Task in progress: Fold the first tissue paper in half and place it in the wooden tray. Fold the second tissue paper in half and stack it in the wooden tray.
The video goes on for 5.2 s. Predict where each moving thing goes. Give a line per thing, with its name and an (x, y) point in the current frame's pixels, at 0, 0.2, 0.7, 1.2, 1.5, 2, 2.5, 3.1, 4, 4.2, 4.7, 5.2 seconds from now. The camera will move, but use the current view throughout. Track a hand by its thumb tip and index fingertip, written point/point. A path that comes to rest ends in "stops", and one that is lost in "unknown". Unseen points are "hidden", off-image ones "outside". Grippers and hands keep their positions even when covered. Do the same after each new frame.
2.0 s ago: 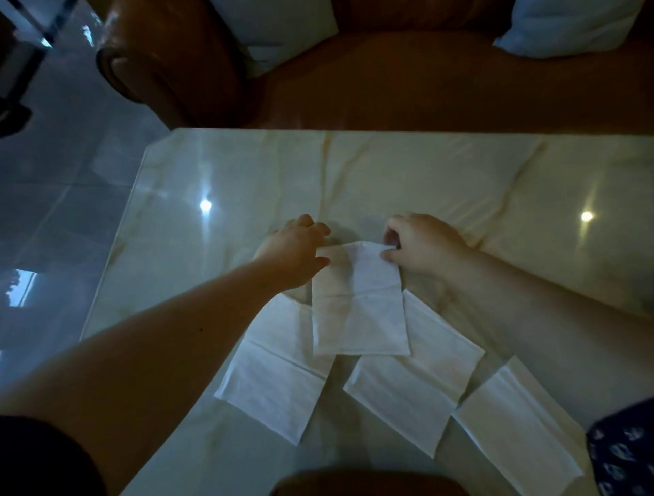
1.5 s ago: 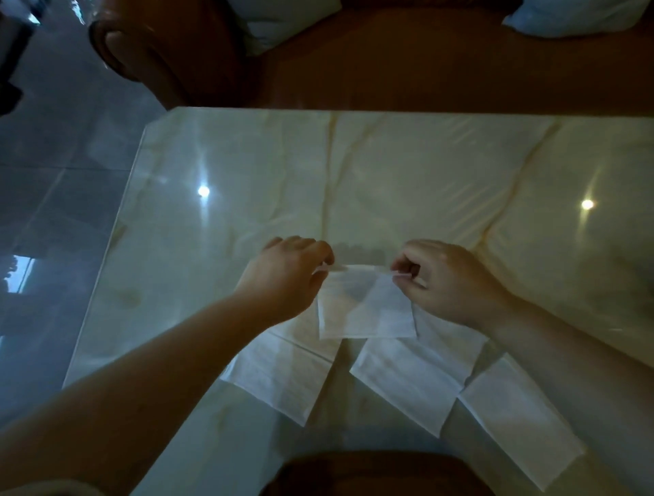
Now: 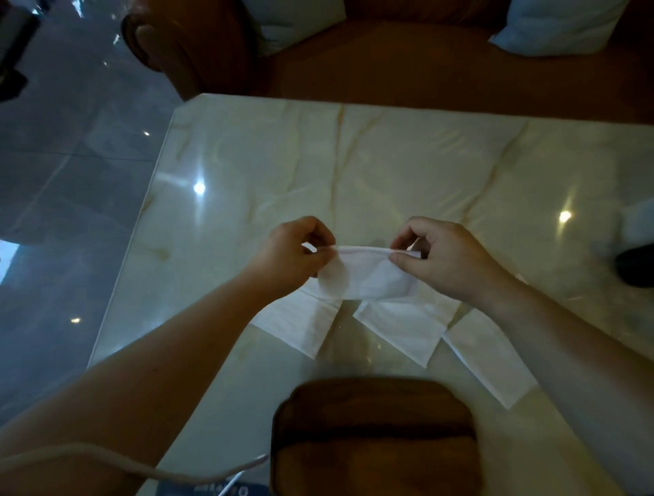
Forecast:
white tissue paper: (366, 272) (365, 316) (360, 435) (378, 438) (379, 449) (379, 449) (379, 449) (379, 449) (379, 449) (379, 449) (379, 449) hidden
white tissue paper: (301, 319) (301, 319) (301, 319) (301, 319) (301, 319) (301, 319) (301, 282) (297, 290) (303, 299) (321, 325) (371, 437) (379, 450)
left hand: (330, 249)/(331, 245) (323, 284)/(323, 282) (316, 405)/(314, 409) (340, 414)/(339, 411) (322, 351)/(318, 338) (301, 252)/(303, 236) (300, 233)/(300, 230) (275, 293)/(279, 278) (269, 281)/(268, 280) (284, 302)/(283, 300) (330, 399)/(324, 400) (339, 416)/(333, 412)
right hand: (391, 256)/(394, 253) (395, 299)/(400, 296) (383, 423)/(387, 427) (397, 422)/(401, 413) (386, 364)/(391, 353) (348, 264)/(355, 254) (342, 243)/(344, 241) (320, 309)/(320, 296) (334, 283)/(340, 284) (355, 298)/(356, 295) (409, 402)/(408, 400) (408, 419)/(413, 412)

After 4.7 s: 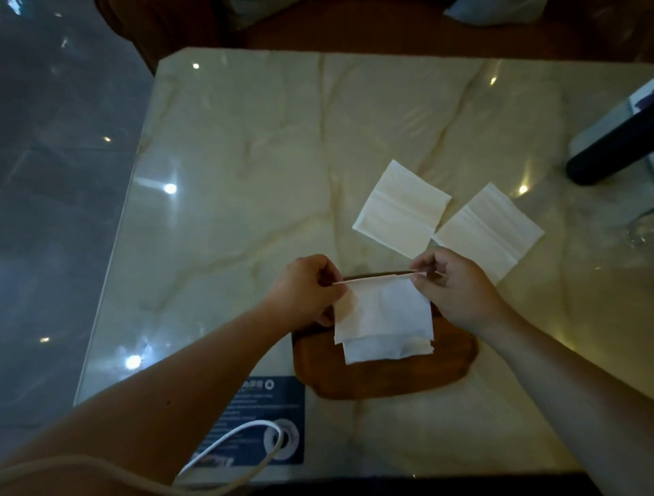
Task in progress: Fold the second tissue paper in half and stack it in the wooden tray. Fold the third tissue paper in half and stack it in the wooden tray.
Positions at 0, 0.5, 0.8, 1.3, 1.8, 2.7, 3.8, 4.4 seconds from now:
white tissue paper: (383, 307) (389, 331) (385, 331) (385, 331) (385, 331) (385, 331) (385, 331) hidden
white tissue paper: (402, 209) (402, 209) (402, 209) (402, 209) (405, 215) (410, 218) (385, 264) (388, 331)
left hand: (343, 285)/(338, 284) (351, 308)/(345, 304) (358, 267)/(348, 257) (391, 190)/(385, 181) (404, 178)/(410, 160) (384, 228)/(377, 220) (344, 249)/(343, 243) (349, 318)/(354, 305)
right hand: (412, 274)/(411, 269) (412, 300)/(415, 293) (422, 269)/(428, 262) (441, 198)/(447, 190) (442, 194)/(444, 192) (423, 234)/(429, 228) (416, 246)/(421, 236) (419, 311)/(423, 305)

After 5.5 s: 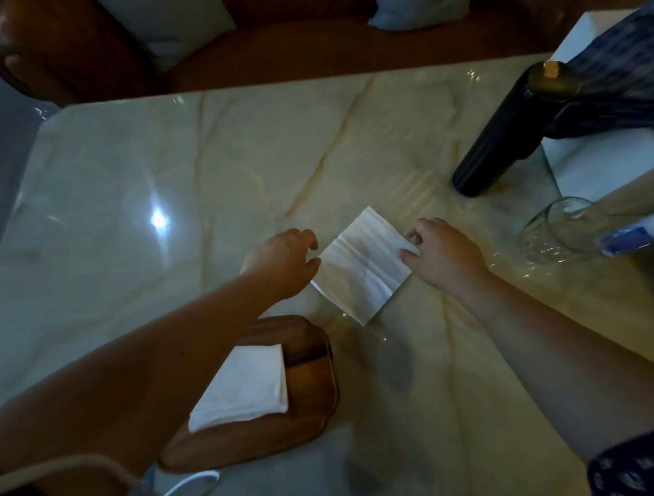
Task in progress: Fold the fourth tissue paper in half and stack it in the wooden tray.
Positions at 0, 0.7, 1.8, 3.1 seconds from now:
white tissue paper: (365, 265) (376, 275) (374, 298) (223, 386)
left hand: (318, 256)/(313, 245) (343, 293)/(328, 296) (348, 283)/(346, 271) (199, 356)/(193, 355)
right hand: (398, 251)/(405, 236) (405, 229)/(406, 230) (401, 275)/(406, 271) (261, 356)/(257, 350)

